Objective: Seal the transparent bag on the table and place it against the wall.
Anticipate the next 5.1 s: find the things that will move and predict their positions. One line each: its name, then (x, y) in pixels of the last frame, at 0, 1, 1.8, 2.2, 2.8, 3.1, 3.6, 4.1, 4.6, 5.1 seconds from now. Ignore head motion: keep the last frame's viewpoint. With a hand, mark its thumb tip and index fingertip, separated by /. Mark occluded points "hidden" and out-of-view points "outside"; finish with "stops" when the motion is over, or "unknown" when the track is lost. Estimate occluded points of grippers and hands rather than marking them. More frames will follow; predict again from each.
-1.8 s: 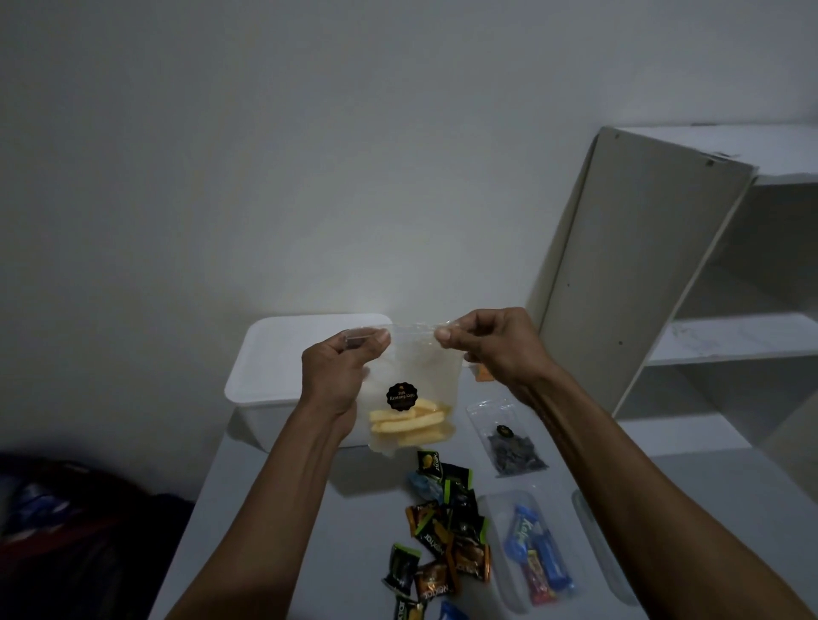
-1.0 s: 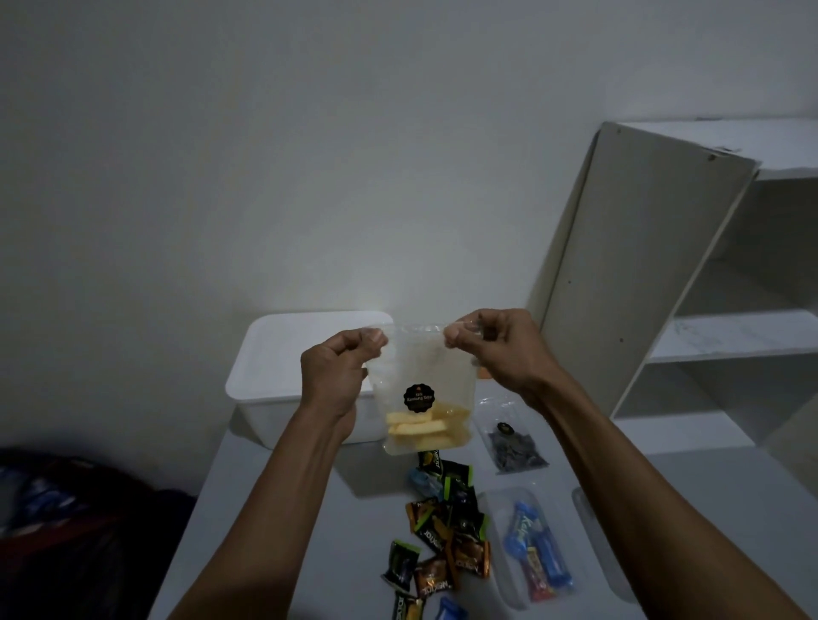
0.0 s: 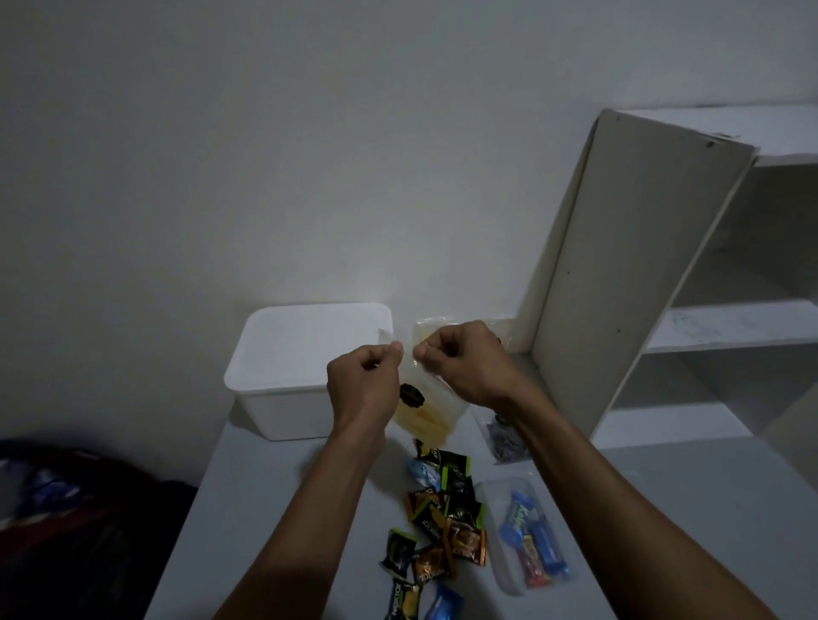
clear bag of thick yellow sticks: (422, 399) (427, 397) (466, 327) (452, 324) stops
clear bag of dark snacks: (504, 435) (504, 435) (504, 435) (504, 435) (504, 435) (500, 426) (498, 386) (492, 350) (497, 357) (496, 355)
left hand: (399, 341)/(406, 358) (400, 343)/(405, 345) (436, 321)/(434, 320) (423, 322)/(424, 325) (459, 373)/(444, 381) (486, 407)/(483, 416) (477, 375)/(483, 379) (465, 319)/(467, 320) (478, 315)/(483, 317) (479, 310)/(482, 312)
right hand: (415, 346)/(422, 365) (469, 350)/(467, 362) (492, 316)/(491, 320) (467, 323)/(468, 324) (514, 386)/(512, 372) (513, 406)/(520, 395) (510, 360)/(511, 357) (509, 321)/(509, 321) (490, 308)/(494, 312) (500, 307)/(503, 313)

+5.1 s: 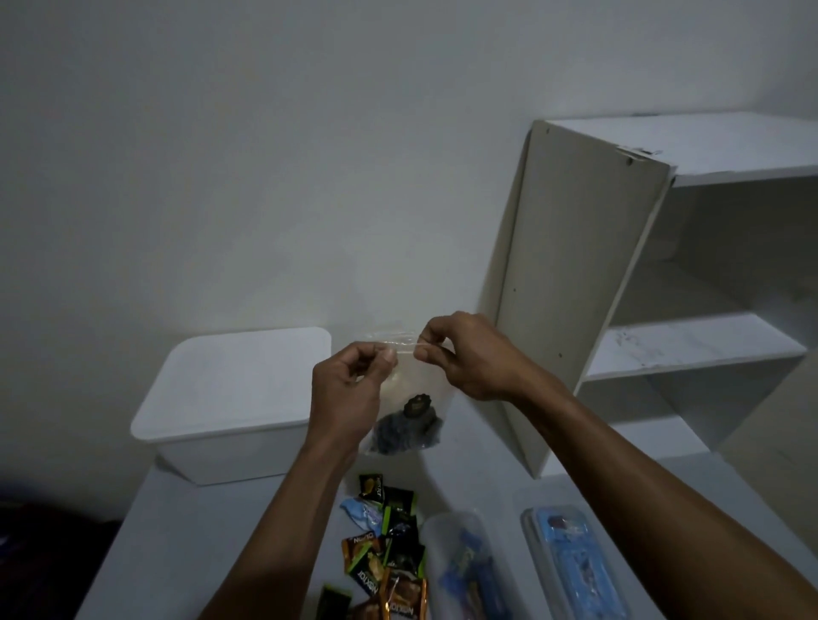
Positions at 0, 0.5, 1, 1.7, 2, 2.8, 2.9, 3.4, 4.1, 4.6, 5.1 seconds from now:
clear bag of dark snacks: (409, 403) (414, 414) (407, 409) (412, 400) (411, 402) (398, 414) (405, 412) (392, 415) (401, 431) (410, 409) (443, 426)
left hand: (390, 351)/(393, 353) (395, 363)/(394, 363) (382, 357)/(384, 358) (367, 349)/(368, 351) (384, 353)/(387, 357) (382, 346)/(369, 360) (391, 351)/(387, 373) (382, 360)/(383, 373) (376, 358)/(370, 369) (378, 364)/(379, 366) (412, 384)/(414, 383)
right hand: (413, 347)/(418, 352) (417, 359)/(425, 364) (431, 352)/(437, 360) (441, 335)/(445, 350) (415, 346)/(422, 355) (407, 360)/(418, 381) (404, 363)/(410, 380) (408, 378)/(408, 391) (420, 379)/(438, 398) (450, 376)/(452, 370) (471, 378)/(472, 387)

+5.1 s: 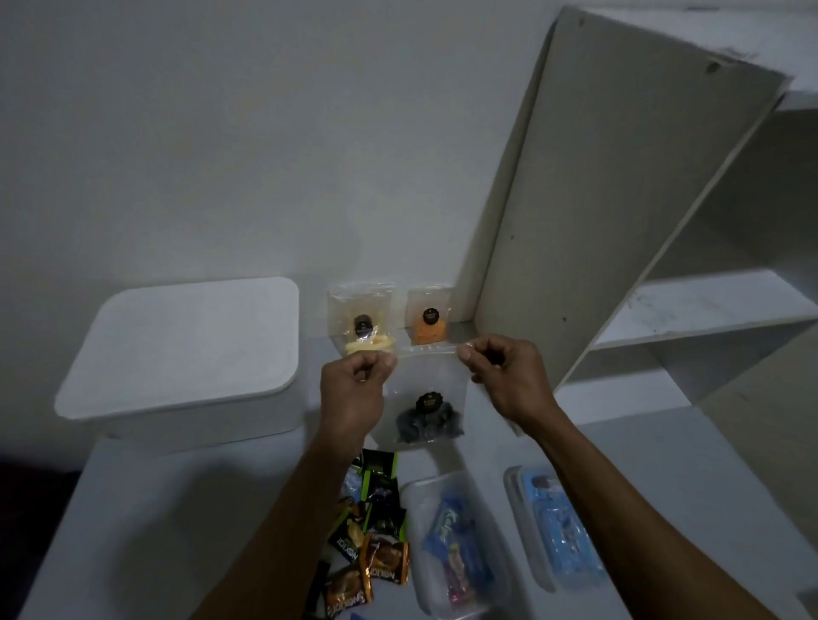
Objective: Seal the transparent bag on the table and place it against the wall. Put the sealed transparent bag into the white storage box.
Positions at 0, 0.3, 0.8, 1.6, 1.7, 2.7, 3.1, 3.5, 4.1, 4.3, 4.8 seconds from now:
clear bag of dark snacks: (428, 399) (437, 343) (437, 330) (430, 323) stops
white storage box lid: (187, 345) (187, 345) (187, 345) (187, 345) (187, 345) (212, 343) (226, 352) (215, 342) (150, 524) (173, 575) (217, 571)
left hand: (393, 356)/(396, 354) (409, 314)/(410, 315) (417, 300)/(417, 300) (395, 293)/(382, 293) (370, 296)/(358, 293) (100, 373)/(71, 358) (117, 366)/(89, 346) (84, 359)/(46, 336) outside outside outside/(62, 606)
right hand: (462, 349)/(463, 358) (469, 309)/(468, 314) (465, 302)/(464, 304) (440, 302)/(452, 290) (416, 302)/(428, 289) (239, 347)/(276, 325) (255, 340)/(288, 319) (232, 339)/(272, 312) (135, 592)/(203, 526) outside/(234, 571) (232, 600)/(283, 551)

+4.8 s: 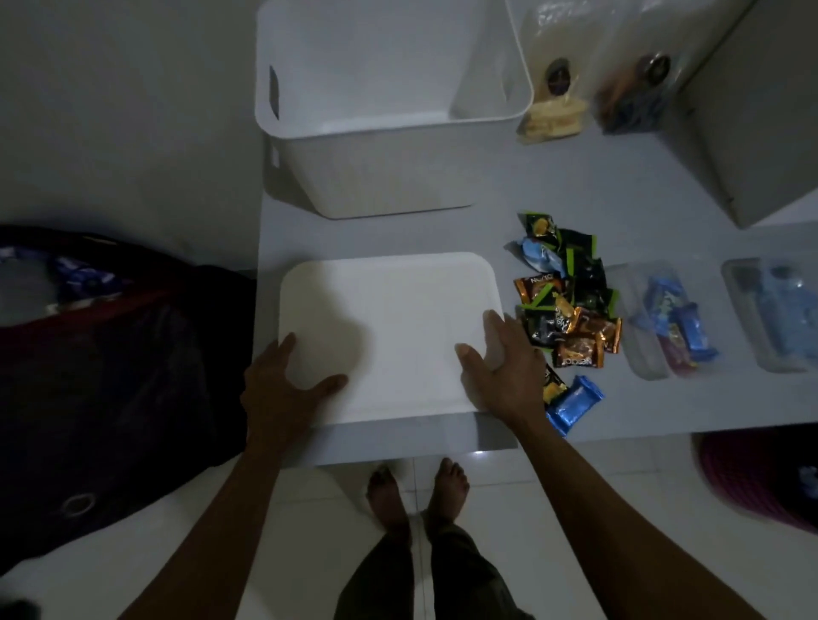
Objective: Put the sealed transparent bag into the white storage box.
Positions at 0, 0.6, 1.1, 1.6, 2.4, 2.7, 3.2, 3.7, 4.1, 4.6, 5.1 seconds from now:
clear bag of thick yellow sticks: (557, 82) (557, 82) (557, 82) (557, 82) (557, 82) (562, 80) (583, 75) outside outside (428, 5) (428, 56)
clear bag of dark snacks: (647, 77) (647, 77) (647, 77) (647, 77) (647, 77) (651, 75) (664, 71) outside outside (444, 45) (441, 93)
white storage box lid: (390, 337) (398, 323) (400, 301) stops
left hand: (348, 374)/(292, 337) (350, 361)/(299, 322) (337, 293)/(289, 261) (618, 89)/(573, 42) (569, 36)/(535, 53) (567, 42)/(525, 35) (589, 19)/(580, 24) outside outside outside outside
right hand: (465, 342)/(494, 312) (462, 341)/(487, 309) (479, 279)/(516, 245) (749, 113)/(752, 97) (704, 36)/(721, 21) (684, 47)/(722, 10) (714, 21)/(712, 26) outside outside outside (461, 8)/(458, 14)

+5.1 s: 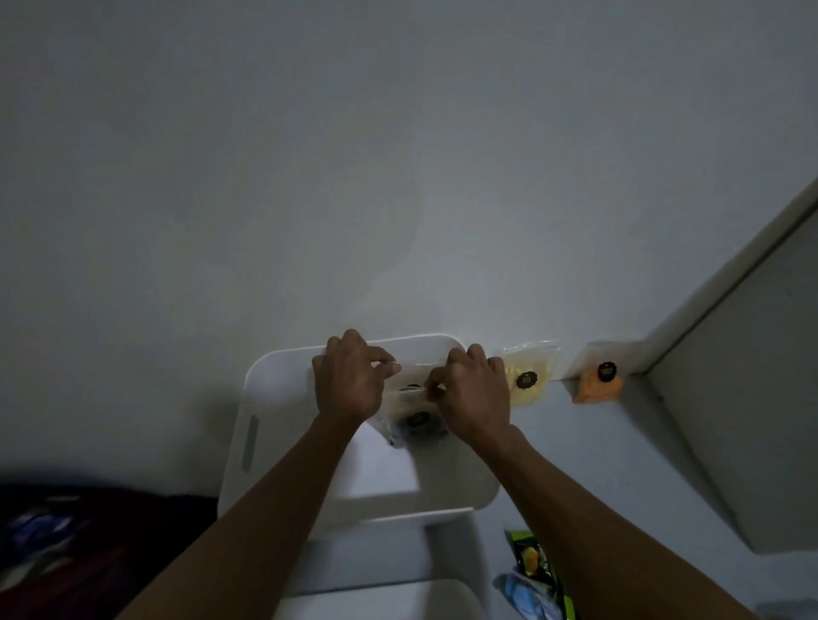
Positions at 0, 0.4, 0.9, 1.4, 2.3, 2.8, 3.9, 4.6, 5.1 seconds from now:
small clear bag of yellow snacks: (527, 377) (527, 377) (527, 377) (527, 377) (546, 380) (548, 386) (409, 354) (410, 417) (404, 425)
small clear bag of orange snacks: (603, 373) (603, 373) (603, 373) (603, 373) (596, 378) (593, 379) (515, 349) (423, 452) (428, 456)
left hand: (393, 357)/(391, 358) (397, 357)/(385, 346) (432, 352)/(414, 338) (573, 374)/(530, 364) (537, 370)/(527, 363) (543, 370)/(537, 367) (386, 304)/(383, 304) (406, 396)/(403, 390) (408, 395)/(405, 387)
right hand: (428, 378)/(427, 374) (437, 377)/(444, 361) (523, 383)/(531, 355) (676, 369)/(684, 350) (637, 355)/(630, 343) (633, 368)/(631, 358) (537, 283)/(545, 280) (434, 426)/(436, 425) (437, 416)/(444, 412)

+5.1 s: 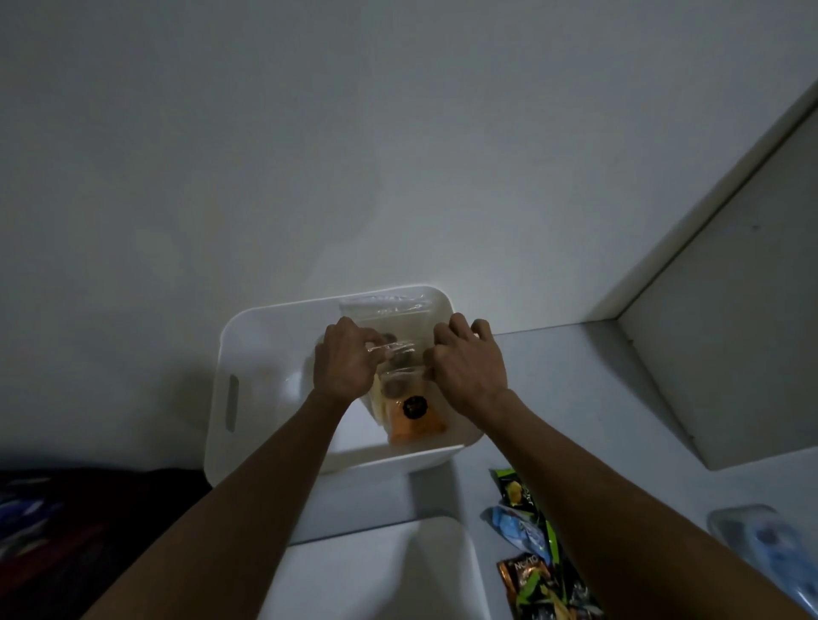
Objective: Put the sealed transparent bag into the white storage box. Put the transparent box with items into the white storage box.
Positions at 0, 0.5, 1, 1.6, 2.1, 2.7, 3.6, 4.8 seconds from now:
clear box of light blue packets: (771, 550) (771, 550) (771, 550) (757, 568) (752, 561) (648, 588) (669, 589) (313, 505)
clear box of blue and red packets: (664, 613) (664, 613) (664, 613) (664, 613) (664, 613) (664, 613) outside (328, 615)
left hand: (392, 347)/(388, 339) (395, 342)/(372, 328) (641, 503)/(604, 477) outside outside outside outside outside/(112, 611)
right hand: (423, 364)/(429, 361) (465, 367)/(466, 335) (806, 512)/(790, 476) outside outside outside/(769, 582) outside/(817, 595) outside/(390, 558)

